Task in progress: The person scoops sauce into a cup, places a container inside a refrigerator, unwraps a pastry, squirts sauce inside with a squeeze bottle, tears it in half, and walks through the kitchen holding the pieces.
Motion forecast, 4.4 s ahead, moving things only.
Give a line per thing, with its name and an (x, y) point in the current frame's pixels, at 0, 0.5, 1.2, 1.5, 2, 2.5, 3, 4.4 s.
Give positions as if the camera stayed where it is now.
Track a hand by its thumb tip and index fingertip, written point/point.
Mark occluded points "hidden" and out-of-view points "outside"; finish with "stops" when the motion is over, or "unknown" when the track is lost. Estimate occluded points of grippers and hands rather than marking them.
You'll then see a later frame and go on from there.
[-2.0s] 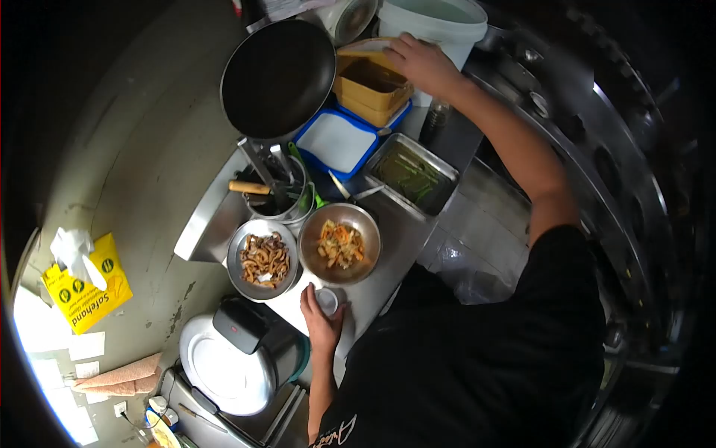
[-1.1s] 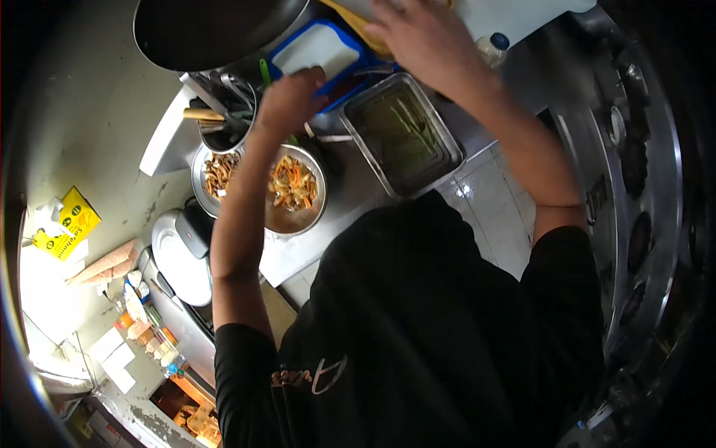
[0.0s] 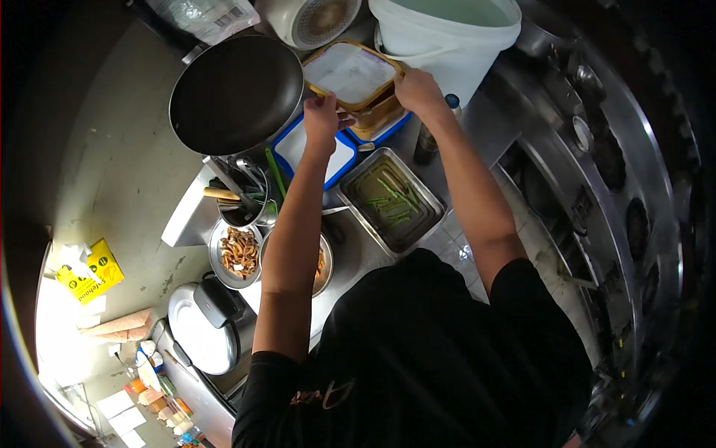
yellow-rimmed white lid with purple marks: (350, 74) (353, 76) (362, 117) (400, 156) (502, 185) (487, 138) (486, 134) (482, 134)
yellow tub of dark sauce: (365, 101) (362, 99) (360, 130) (394, 168) (498, 193) (480, 148) stops
yellow-rimmed plain white lid: hidden hidden (376, 87) (376, 87) (376, 87) (376, 87) (373, 72) (348, 84)
left hand: (334, 92)/(335, 97) (331, 91)/(336, 102) (319, 135)/(320, 147) (350, 178)/(350, 175) (475, 183)/(463, 183) (382, 139)/(376, 121) (355, 94)/(349, 85) (343, 118)/(345, 105)
right hand: (393, 75)/(406, 85) (389, 60)/(396, 74) (392, 129)/(397, 124) (442, 179)/(447, 181) (524, 215)/(525, 212) (500, 160)/(501, 165) (499, 153)/(503, 158) (369, 87)/(376, 81)

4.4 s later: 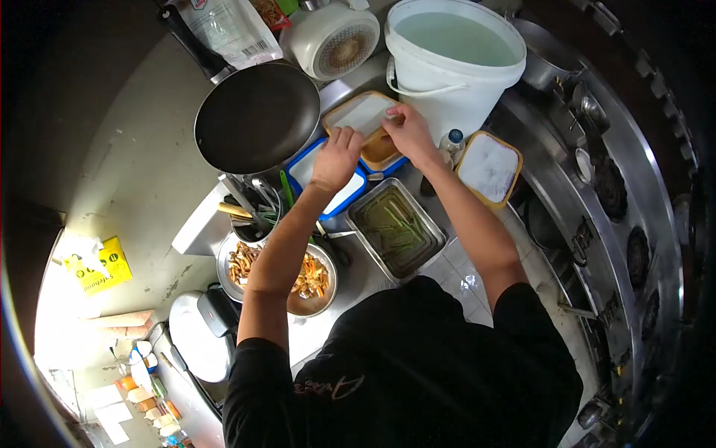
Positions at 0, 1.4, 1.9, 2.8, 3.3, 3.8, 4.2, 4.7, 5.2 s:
small translucent plastic cup: hidden (290, 318) (290, 318) (232, 320) (287, 243) (295, 232) (297, 217) (336, 158) (358, 123)
yellow-rimmed plain white lid: (361, 116) (319, 191) stops
green measuring scoop: outside outside outside outside (377, 121) (379, 127) (376, 104) (373, 118) (377, 100)
left hand: (356, 148)/(358, 137) (261, 192)/(252, 193) unknown
right hand: (381, 120)/(387, 115) (323, 201)/(320, 191) unknown

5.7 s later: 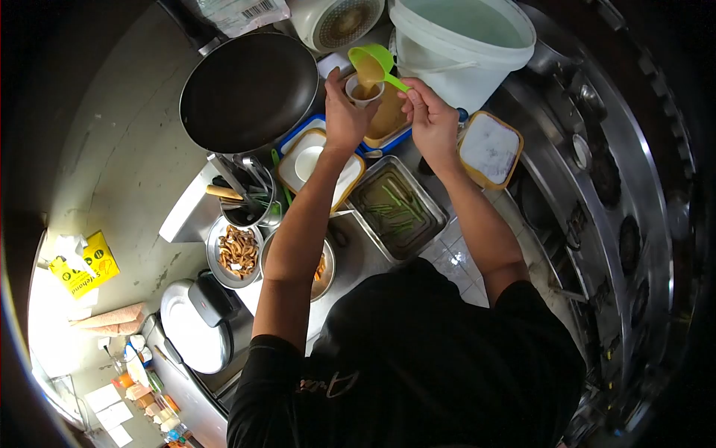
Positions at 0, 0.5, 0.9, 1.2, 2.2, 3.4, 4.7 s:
small translucent plastic cup: (364, 91) (352, 102) (251, 251) (200, 351) (170, 433) hidden hidden
green measuring scoop: (373, 62) (379, 67) (369, 129) stops
left hand: (378, 99)/(336, 68) (366, 115)/(320, 84) (273, 264)/(219, 227) (222, 352)/(180, 332) (176, 426)/(169, 433) (185, 416)/(177, 417) (269, 297)/(266, 285)
right hand: (409, 93)/(403, 79) (412, 93)/(405, 82) (314, 189)/(297, 166) (232, 329)/(205, 318) (162, 405)/(157, 407) outside (335, 267)/(326, 254)

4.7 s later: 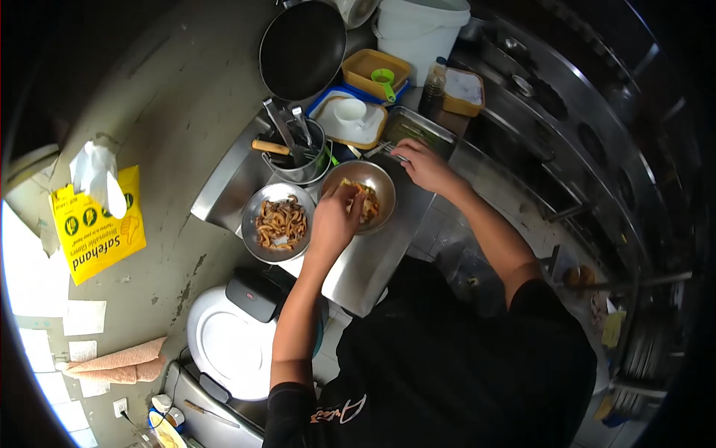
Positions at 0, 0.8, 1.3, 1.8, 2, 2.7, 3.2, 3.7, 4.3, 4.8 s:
yellow-rimmed plain white lid: (348, 120) (375, 106) (375, 69) (378, 73) (378, 73) hidden hidden hidden hidden hidden
white measuring scoop: (350, 112) (348, 74) (348, 109) (344, 112) (344, 112) hidden hidden hidden hidden hidden
left hand: (363, 194)/(354, 189) (349, 98)/(340, 101) (354, 143)/(352, 148) (363, 217)/(353, 210) (343, 307)/(335, 303) outside/(346, 446) outside outside outside outside
right hand: (405, 163)/(395, 153) (405, 118)/(396, 114) (407, 80)/(391, 77) (395, 121)/(375, 118) (370, 189)/(348, 193) outside outside outside outside outside

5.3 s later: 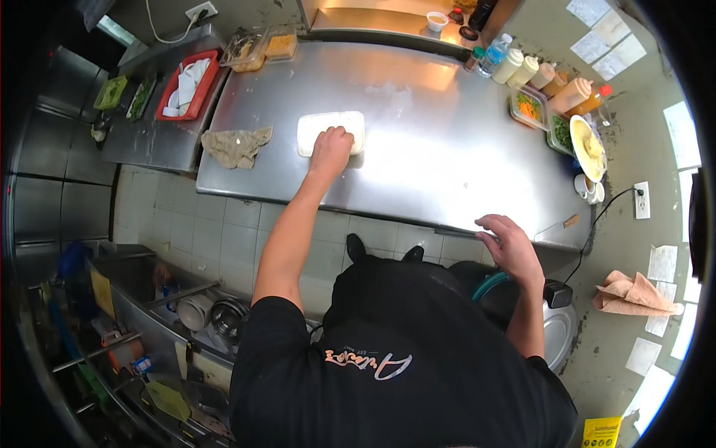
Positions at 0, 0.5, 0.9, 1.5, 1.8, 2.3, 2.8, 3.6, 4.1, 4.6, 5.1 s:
clear lidded container of white food: (331, 134) (329, 135) (329, 135) (328, 135) (326, 136) (335, 135) (395, 164) (552, 285) (513, 304) (439, 318) (403, 280)
stainless steel refrigerator door: hidden hidden hidden hidden hidden hidden hidden (408, 218) (397, 239) (327, 254) (294, 246)
left hand: (347, 146)/(344, 148) (263, 222)/(256, 218) (243, 163)/(236, 157) (295, 121)/(294, 115) (307, 116)/(310, 116) (303, 117)/(308, 122) (370, 127)/(376, 130) (482, 252)/(476, 244) (444, 307)/(446, 304) (300, 308)/(303, 308) (247, 255)/(241, 254)
right hand: (481, 235)/(481, 223) (483, 236)/(483, 225) (446, 216)/(445, 204) (353, 155)/(362, 134) (325, 128)/(338, 106) (358, 121)/(368, 116) (425, 170)/(426, 168) (559, 304)/(560, 297) (529, 320)/(529, 307) (463, 319)/(465, 314) (425, 279)/(425, 272)

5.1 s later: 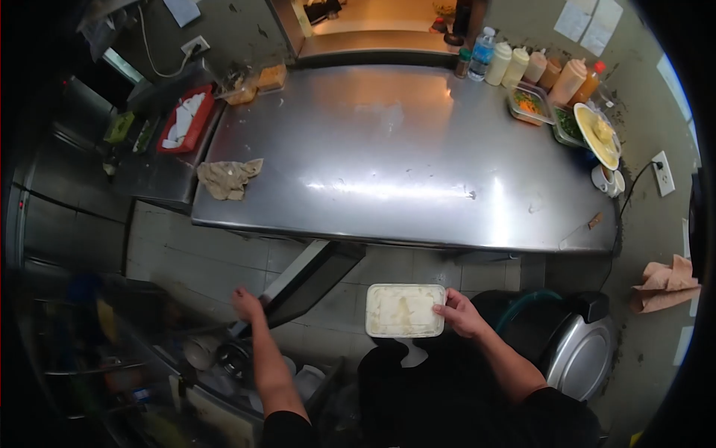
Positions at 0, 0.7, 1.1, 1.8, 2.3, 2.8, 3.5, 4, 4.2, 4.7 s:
clear lidded container of white food: (406, 310) (380, 278) (397, 258) (433, 212) (427, 217) hidden hidden hidden hidden hidden
stainless steel refrigerator door: (300, 286) (294, 256) (281, 248) (282, 246) (282, 249) (293, 268) (379, 303) (460, 256) (460, 256) hidden
left hand: (243, 291)/(238, 289) (219, 250)/(213, 250) (202, 246)/(195, 247) (198, 241)/(193, 240) (207, 251)/(199, 250) (238, 261)/(237, 265) (357, 347)/(359, 346) (339, 356)/(336, 358) (360, 337)/(355, 340) (467, 211)/(489, 202)
right hand: (435, 308)/(434, 301) (402, 279)/(402, 275) (416, 260)/(416, 257) (440, 218)/(442, 213) (401, 254)/(396, 253) (408, 309)/(400, 311) (404, 317)/(417, 305) (471, 273)/(475, 256) (508, 244)/(502, 233) (490, 206)/(463, 240)

